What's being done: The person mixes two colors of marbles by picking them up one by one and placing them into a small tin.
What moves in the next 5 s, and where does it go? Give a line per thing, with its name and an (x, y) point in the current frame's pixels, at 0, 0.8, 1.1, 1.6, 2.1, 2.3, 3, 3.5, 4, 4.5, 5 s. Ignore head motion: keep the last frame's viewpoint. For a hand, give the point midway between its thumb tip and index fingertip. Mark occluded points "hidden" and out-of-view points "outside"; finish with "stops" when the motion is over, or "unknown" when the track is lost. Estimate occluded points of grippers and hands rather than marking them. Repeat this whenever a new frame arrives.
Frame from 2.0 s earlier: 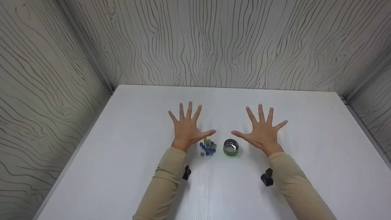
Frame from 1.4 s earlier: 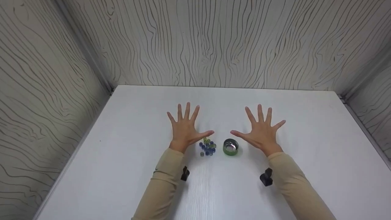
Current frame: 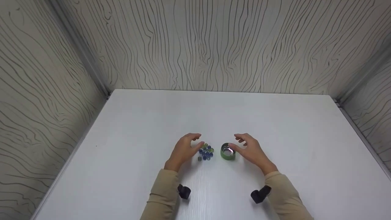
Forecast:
left hand: (207, 144) (204, 150) (202, 153) (201, 155) (202, 160) (202, 162) (204, 164) stops
right hand: (236, 145) (231, 153) stops

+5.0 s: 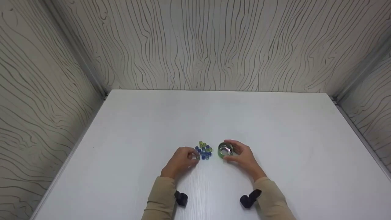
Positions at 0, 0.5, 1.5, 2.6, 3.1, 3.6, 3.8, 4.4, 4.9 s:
green glass marble: (198, 158) (197, 156) (203, 152) (207, 150) (211, 149) (213, 149) (215, 149) (218, 149) (220, 149)
left hand: (203, 164) (202, 163) (208, 159) (213, 156) (216, 155) (218, 155) (219, 155) (223, 155) (225, 155)

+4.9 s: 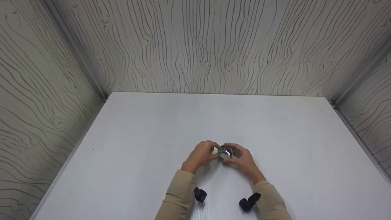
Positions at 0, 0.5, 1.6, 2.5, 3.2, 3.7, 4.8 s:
left hand: (224, 158) (225, 158) (224, 158) (217, 155) (209, 153) (204, 151) (200, 155)

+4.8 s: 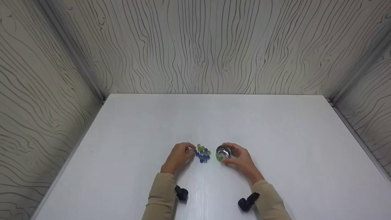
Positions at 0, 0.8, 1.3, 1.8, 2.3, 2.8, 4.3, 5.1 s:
blue glass marble: (195, 151) (195, 151) (195, 151) (195, 151) (196, 150) (200, 149) (211, 151) (217, 152)
left hand: (199, 156) (200, 157) (199, 156) (199, 156) (201, 155) (204, 155) (216, 156) (221, 158)

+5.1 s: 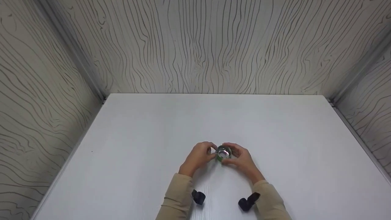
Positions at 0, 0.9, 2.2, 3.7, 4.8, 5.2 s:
left hand: (221, 157) (224, 157) (221, 155) (208, 149) (205, 149) (204, 149)

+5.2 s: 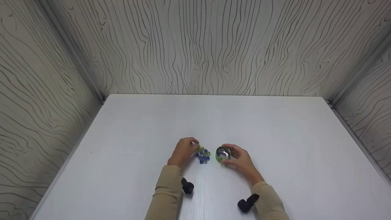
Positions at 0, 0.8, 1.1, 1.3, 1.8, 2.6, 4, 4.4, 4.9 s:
yellow-green glass marble: (199, 146) (198, 146) (198, 146) (198, 146) (199, 146) (202, 145) (211, 147) (215, 148) (218, 149)
left hand: (204, 150) (204, 151) (204, 151) (203, 151) (203, 151) (207, 150) (216, 152) (219, 153) (223, 154)

